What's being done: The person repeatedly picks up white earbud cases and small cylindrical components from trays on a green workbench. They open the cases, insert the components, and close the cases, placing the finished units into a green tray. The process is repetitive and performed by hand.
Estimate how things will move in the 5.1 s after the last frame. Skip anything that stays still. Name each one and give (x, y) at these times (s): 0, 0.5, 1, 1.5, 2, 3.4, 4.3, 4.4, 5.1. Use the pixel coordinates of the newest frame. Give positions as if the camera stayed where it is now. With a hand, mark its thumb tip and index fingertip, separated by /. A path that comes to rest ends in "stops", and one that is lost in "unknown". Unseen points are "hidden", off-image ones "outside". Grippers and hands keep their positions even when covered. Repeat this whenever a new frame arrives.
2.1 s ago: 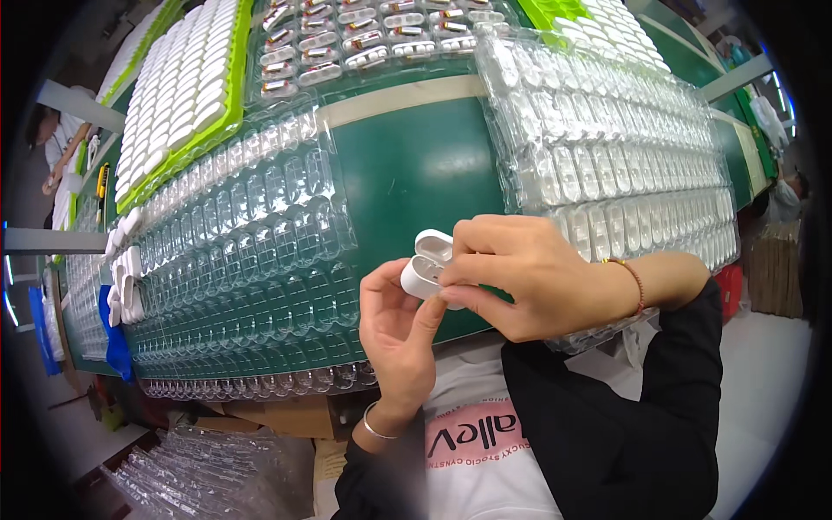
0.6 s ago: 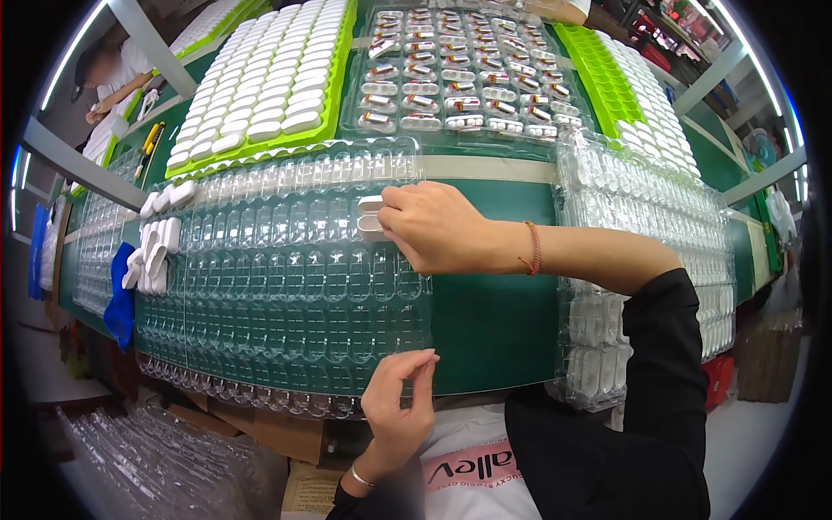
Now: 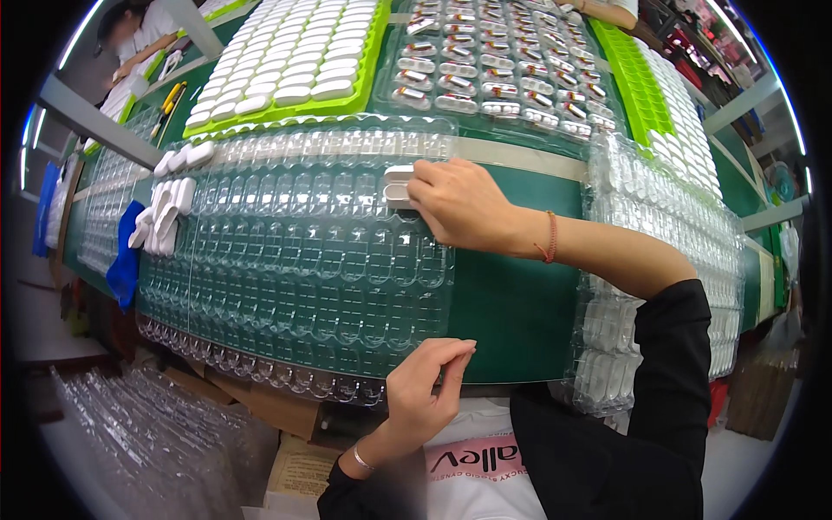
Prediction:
white earbud case body: hidden hidden (177, 197) (505, 368) (556, 364) (531, 349) (541, 332) (540, 334) (512, 358)
white earbud case lid: hidden hidden hidden hidden (695, 361) (578, 324) (570, 325) (569, 327) (534, 331)
left hand: (463, 353)/(468, 345) (223, 250)/(221, 247) (178, 222)/(167, 210) (497, 379)/(511, 358) (555, 376)/(559, 351) (543, 361)/(532, 324) (554, 355)/(538, 321) (554, 356)/(537, 323) (516, 375)/(496, 345)
right hand: (423, 206)/(425, 201) (428, 200)/(426, 189) (640, 249)/(637, 242) (698, 359)/(699, 360) (687, 364)/(694, 355) (584, 330)/(558, 319) (563, 339)/(558, 326) (563, 340)/(557, 327) (553, 346)/(562, 323)

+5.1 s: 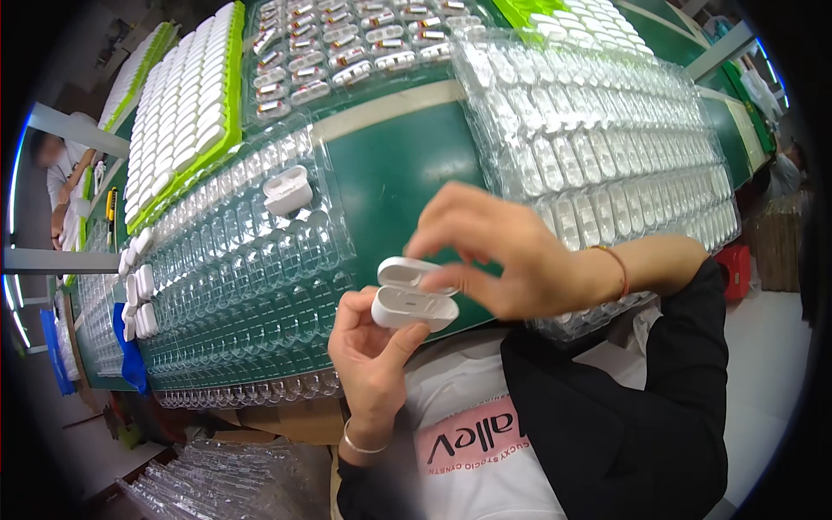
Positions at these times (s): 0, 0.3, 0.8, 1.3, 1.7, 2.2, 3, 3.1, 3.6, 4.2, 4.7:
white earbud case body: (413, 309) (383, 266) (544, 66) (557, 69) (545, 48) (531, 19) (513, 8) (507, 5) (444, 1) (452, 2) (452, 2)
white earbud case lid: (413, 274) (395, 222) (553, 37) (564, 45) (549, 25) outside outside outside outside outside outside
white insert with battery: hidden hidden hidden hidden (481, 45) (481, 45) (481, 45) (481, 45) (481, 45) (475, 41) (447, 17)
left hand: (425, 325)/(391, 302) (408, 291)/(384, 255) (462, 26)/(455, 20) (461, 43)/(454, 33) (472, 40)/(464, 21) (457, 24)/(454, 14) (441, 1)/outside (448, 11)/(451, 8) (363, 7)/outside (281, 74)/(285, 64) (218, 201)/(219, 187)
right hand: (434, 285)/(427, 257) (423, 284)/(408, 267) (566, 91)/(565, 83) (572, 94)/(571, 85) (560, 69)/(557, 62) (548, 30)/(545, 25) (529, 16)/(522, 11) (518, 12)/(517, 10) (455, 2)/outside (485, 45)/(485, 42) (443, 13)/(450, 13)

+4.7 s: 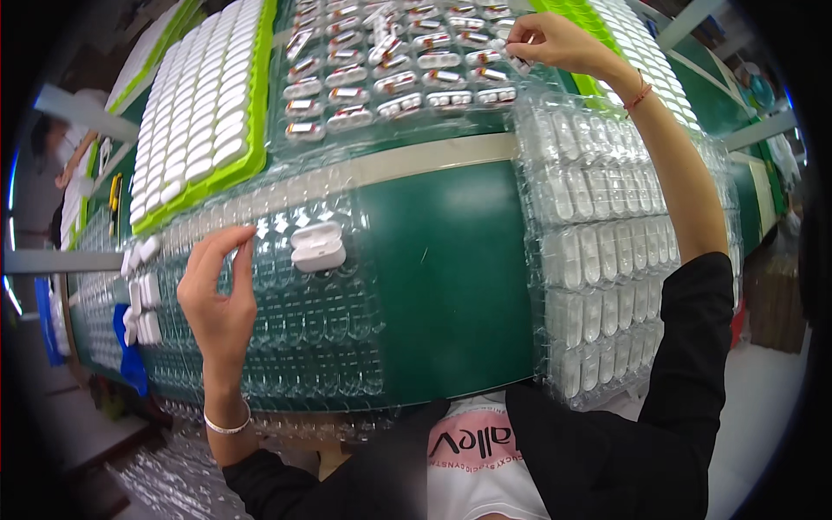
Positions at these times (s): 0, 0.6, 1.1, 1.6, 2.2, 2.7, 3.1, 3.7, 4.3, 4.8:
white earbud case with hinged lid: (317, 247) (317, 247) (359, 189) (525, 42) (528, 53) stops
white insert with battery: hidden hidden hidden hidden (381, 36) (470, 161) (483, 313) (409, 360) (418, 360) (455, 261)
left hand: (244, 247)/(246, 232) (300, 267)/(297, 253) (365, 219)/(358, 210) (407, 186)/(413, 159) (389, 55)/(374, 43) (450, 167)/(449, 134) (457, 320)/(451, 260) (412, 382)/(374, 322) (430, 374)/(394, 321) (406, 365)/(383, 323)
right hand: (511, 51)/(516, 50) (382, 224)/(363, 208) (408, 218)/(390, 211) (540, 50)/(534, 46) (609, 125)/(605, 117) (500, 210)/(479, 130) (481, 322)/(465, 306) (420, 388)/(380, 360) (420, 369)/(408, 371) (437, 239)/(427, 242)

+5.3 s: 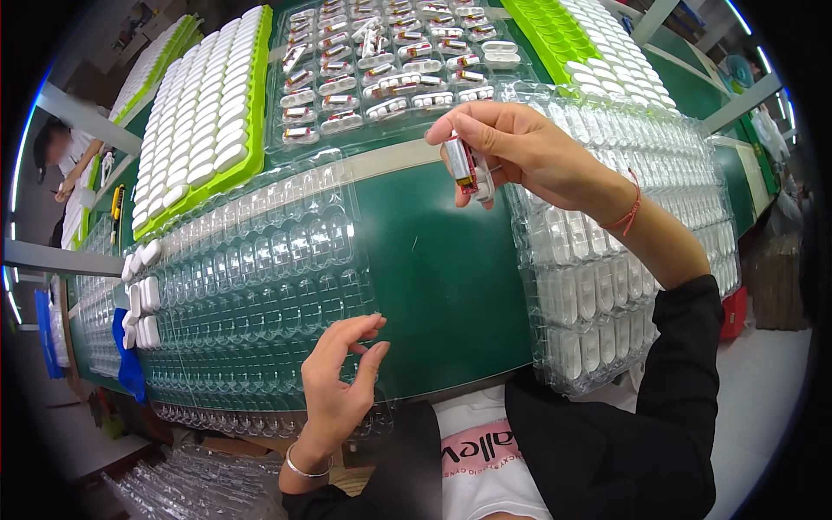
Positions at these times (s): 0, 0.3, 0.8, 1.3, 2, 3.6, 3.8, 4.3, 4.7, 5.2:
white insert with battery: (468, 166) (510, 85) (450, 28) (453, 44) hidden hidden hidden hidden hidden hidden
white earbud case body: hidden hidden hidden hidden hidden (291, 233) (420, 263) (420, 301) (418, 308) (410, 332)
white earbud case lid: hidden hidden hidden hidden (733, 287) (500, 234) (491, 249) (488, 271) (486, 280) (482, 291)
left hand: (381, 346)/(379, 318) (363, 345)/(362, 320) (349, 343)/(344, 318) (328, 336)/(340, 323) (316, 353)/(345, 354) (269, 238)/(271, 211) (408, 265)/(412, 243) (433, 303)/(416, 266) (430, 313)/(415, 276) (412, 344)/(396, 304)
right hand: (463, 117)/(433, 148) (496, 67)/(479, 68) (449, 40)/(452, 25) (505, 58)/(504, 55) (733, 285)/(735, 285) (507, 222)/(468, 200) (498, 249)/(457, 226) (493, 257)/(456, 261) (489, 285)/(456, 273) (482, 291)/(453, 283)

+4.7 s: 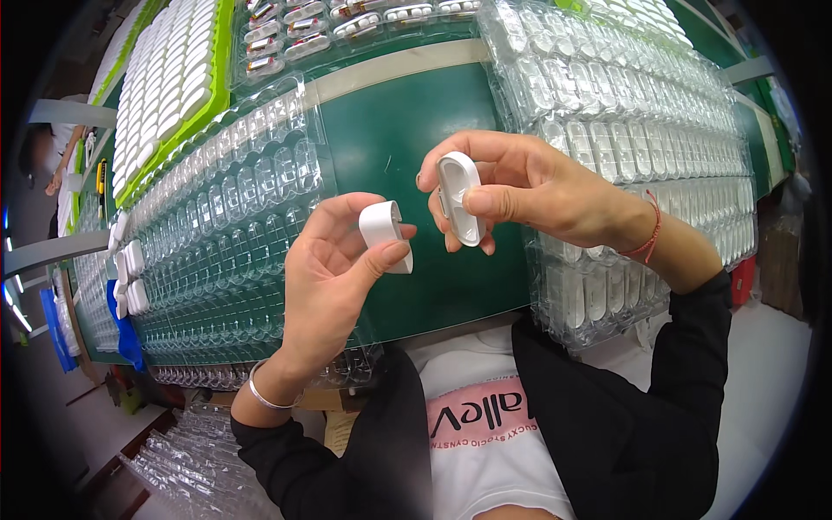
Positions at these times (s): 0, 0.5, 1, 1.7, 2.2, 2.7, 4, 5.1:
white earbud case body: (386, 237) (372, 265) (423, 255) (432, 263) (438, 273) (428, 274) hidden hidden
white earbud case lid: (462, 199) (456, 213) (453, 237) (455, 238) (465, 249) (443, 239) hidden hidden
white earbud case body: hidden hidden hidden hidden hidden hidden (119, 288) (502, 149)
left hand: (399, 243)/(383, 199) (372, 281)/(358, 233) (426, 268)/(410, 225) (444, 284)/(415, 248) (433, 289)/(428, 238) (429, 286)/(408, 256) (128, 283)/(125, 281) (498, 159)/(496, 122)
right hand: (463, 204)/(426, 191) (454, 212)/(421, 204) (448, 238)/(425, 227) (460, 258)/(446, 230) (455, 260)/(445, 246) (460, 246)/(449, 216) outside (525, 186)/(533, 144)

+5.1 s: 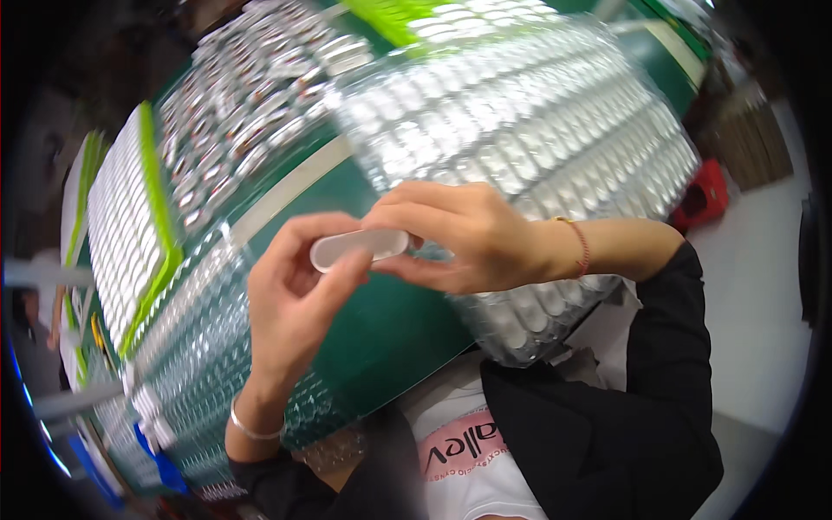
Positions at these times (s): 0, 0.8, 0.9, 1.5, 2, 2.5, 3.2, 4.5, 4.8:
white earbud case body: (360, 248) (340, 266) (337, 268) (307, 300) (323, 295) (334, 300) (311, 284) hidden hidden
white earbud case lid: hidden (660, 115) (665, 113) (347, 233) (333, 264) (332, 263) (301, 252) hidden hidden
left hand: (362, 257)/(351, 227) (349, 279)/(333, 248) (347, 279)/(331, 248) (312, 319)/(288, 275) (329, 313)/(310, 273) (348, 318)/(324, 287) (330, 298)/(317, 277) (159, 426)/(152, 424) (169, 432)/(165, 435)
right hand: (393, 267)/(377, 235) (655, 115)/(660, 114) (658, 112)/(664, 110) (366, 256)/(340, 227) (349, 273)/(336, 265) (369, 274)/(350, 278) (347, 287)/(319, 280) (367, 27)/(365, 26) (438, 68)/(426, 66)

